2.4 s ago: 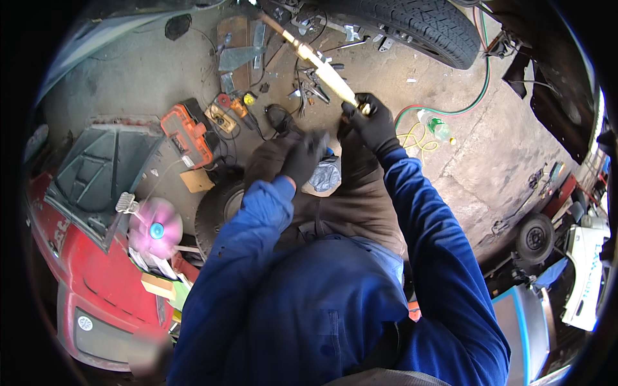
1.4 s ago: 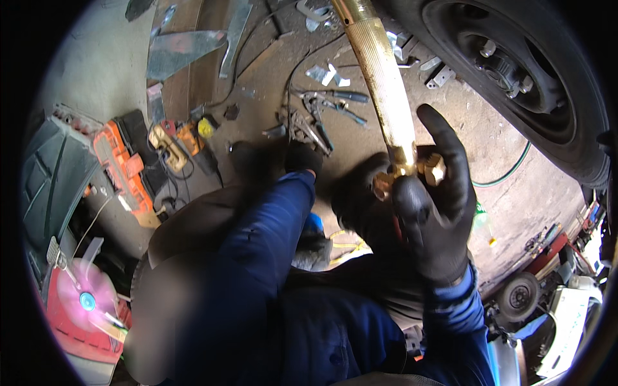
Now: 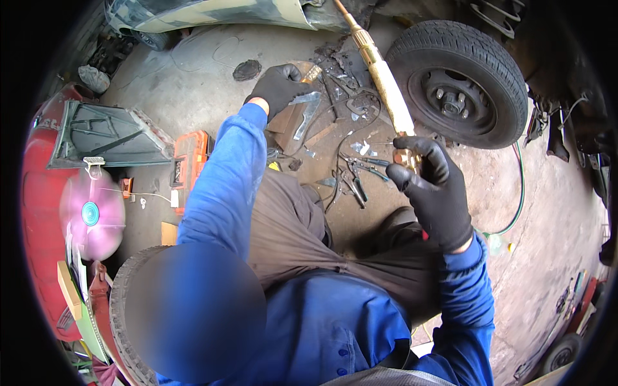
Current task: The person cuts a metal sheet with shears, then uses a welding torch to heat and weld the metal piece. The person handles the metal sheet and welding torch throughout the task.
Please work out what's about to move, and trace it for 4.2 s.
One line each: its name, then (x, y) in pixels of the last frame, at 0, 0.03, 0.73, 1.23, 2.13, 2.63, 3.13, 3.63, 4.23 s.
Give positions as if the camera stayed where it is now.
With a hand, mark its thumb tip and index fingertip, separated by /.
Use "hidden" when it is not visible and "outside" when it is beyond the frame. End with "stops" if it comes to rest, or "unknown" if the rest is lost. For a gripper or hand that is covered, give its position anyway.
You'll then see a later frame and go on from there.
brass welding torch: (384, 82) (382, 81) (356, 90) (350, 91) (342, 94) (351, 92) (338, 97) (339, 96) (352, 97)
orange lighter: (311, 74) (309, 72) (279, 60) (291, 68) (317, 83) (295, 77) (266, 66) (270, 76) (356, 122)
left hand: (312, 89)/(300, 88) (309, 86)/(298, 85) (282, 56)/(279, 52) (344, 80)/(347, 91) (330, 81)/(337, 82) (278, 58)/(308, 60) (251, 50)/(268, 53) (255, 61)/(271, 72) (373, 124)/(374, 126)
right hand: (394, 171)/(400, 149) (391, 171)/(398, 148) (380, 163)/(383, 149) (377, 160)/(379, 137) (359, 156)/(364, 135) (371, 160)/(372, 152) (382, 164)/(375, 161) (382, 161)/(372, 159) (380, 146)/(372, 150)

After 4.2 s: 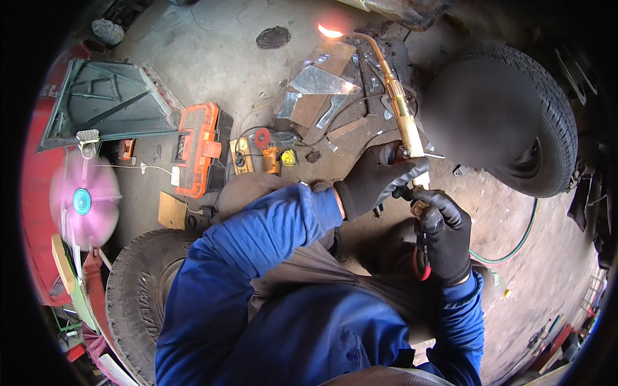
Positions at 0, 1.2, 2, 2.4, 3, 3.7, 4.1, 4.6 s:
brass welding torch: (407, 125) (401, 124) (423, 121) (433, 138) (429, 136) (430, 136) (427, 128) (418, 122)
orange lighter: (402, 154) (396, 152) (408, 155) hidden hidden hidden hidden (311, 138)
left hand: (422, 166)/(421, 162) (423, 157)/(417, 160) (431, 180)/(413, 166) (436, 224)/(447, 191) (434, 226)/(450, 195) (434, 226)/(449, 194) (415, 199)/(425, 151) (313, 143)/(316, 134)
right hand: (428, 209)/(413, 198) (438, 191)/(429, 179) (456, 193)/(442, 187) (462, 195)/(444, 189) (462, 196)/(444, 189) (461, 196)/(443, 188) (477, 188)/(441, 186) (484, 180)/(433, 176)

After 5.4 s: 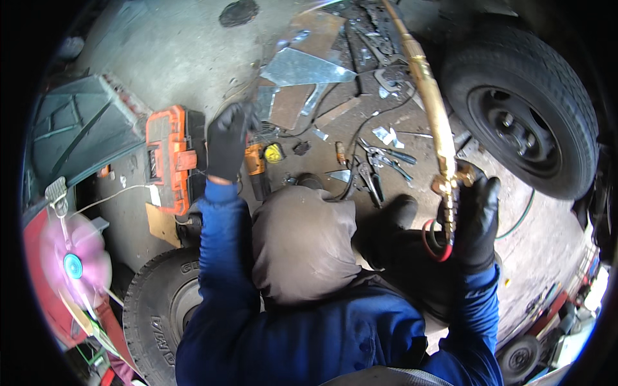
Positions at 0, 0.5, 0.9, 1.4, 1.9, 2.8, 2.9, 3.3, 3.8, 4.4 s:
triangular galvanized metal sheet: (302, 69) (311, 70) (305, 79) stops
small rectangular metal strip: (264, 101) (264, 101) (264, 101) (267, 114) (255, 105) stops
left hand: (251, 110)/(257, 108) (304, 85)/(291, 47) (292, 91)/(264, 61) (269, 140)/(271, 132) (246, 123)/(251, 114) (252, 129)/(252, 111) (252, 129)/(252, 111) (250, 119)/(254, 118) stops

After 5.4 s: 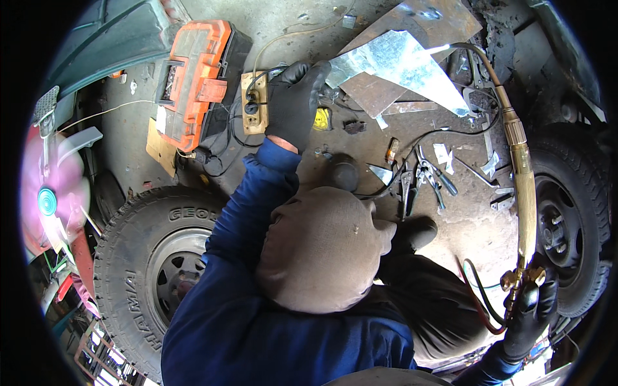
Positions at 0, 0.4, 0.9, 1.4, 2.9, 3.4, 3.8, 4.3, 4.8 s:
brass welding torch: (523, 179) (513, 173) (495, 164) (482, 161) (482, 159) (515, 156) (538, 164) (520, 157) (465, 154)
left hand: (328, 72)/(325, 84) (327, 70)/(326, 83) (324, 82)/(329, 72) (321, 82)/(330, 68) (315, 88)/(327, 66) (323, 78)/(329, 71) (327, 69)/(327, 83) (325, 73)/(325, 81) (318, 82)/(326, 66)
right hand: (536, 287)/(533, 265) (538, 288)/(541, 265) (535, 267)/(541, 237) (529, 261)/(537, 228) (525, 262)/(534, 225) (542, 276)/(547, 242) (544, 296)/(555, 265) (529, 274)/(522, 253) (478, 257)/(471, 237)

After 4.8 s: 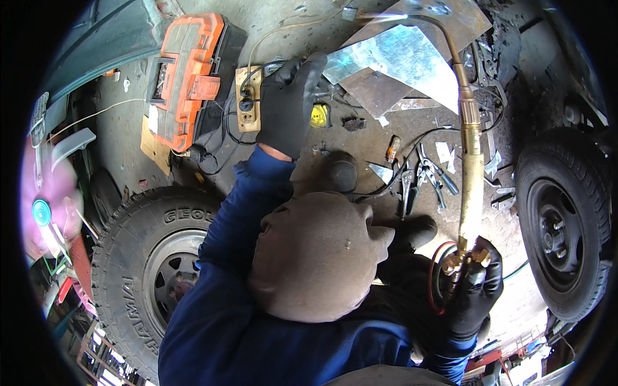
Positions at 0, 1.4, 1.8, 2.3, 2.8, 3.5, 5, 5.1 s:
brass welding torch: (471, 159) (455, 169) (436, 176) (417, 170) (414, 167) (415, 169) (550, 178) (556, 186)
left hand: (316, 79)/(326, 62) (308, 98)/(319, 90) (316, 116)/(324, 92) (321, 118)/(324, 87) (320, 114)/(325, 85) (320, 113)/(325, 87) (420, 155)/(439, 126) (451, 146)/(477, 123)
right hand: (481, 267)/(474, 243) (454, 277)/(447, 250) (438, 279)/(432, 250) (427, 269)/(426, 241) (427, 265)/(424, 239) (427, 264)/(424, 239) (519, 308)/(513, 267) (519, 312)/(516, 270)

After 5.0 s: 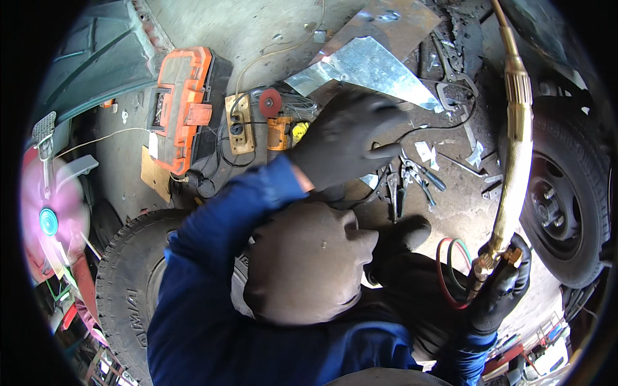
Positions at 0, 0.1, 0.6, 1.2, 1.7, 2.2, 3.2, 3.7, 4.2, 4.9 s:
brass welding torch: (519, 140) (526, 145) (519, 163) (491, 161) (506, 171) (515, 167) (504, 173) (504, 193) (494, 251) (494, 149)
triangular galvanized metal sheet: (374, 68) (374, 68) (379, 72) (368, 77) stops
small rectangular metal strip: (309, 78) (309, 78) (332, 34) (340, 21) (342, 26) stops
coil of filler wire: (297, 104) (297, 104) (297, 104) (297, 104) (297, 104) (282, 99) (284, 131) (259, 213) (202, 221) (271, 114)
left hand: (390, 147)/(402, 118) (419, 136)/(439, 110) (380, 144)/(397, 139) (334, 159)/(350, 139) (300, 190)/(299, 177) (310, 117)/(311, 99) (302, 153)/(311, 143) (253, 181)/(263, 172) (174, 157)/(163, 115) (339, 140)/(362, 118)
right hand: (518, 272)/(505, 237) (519, 276)/(509, 240) (511, 288)/(499, 254) (497, 269)/(482, 245) (505, 275)/(493, 245) (510, 269)/(496, 245) (501, 277)/(489, 252) (488, 305)/(484, 271) (462, 326)/(458, 296) (499, 276)/(476, 233)

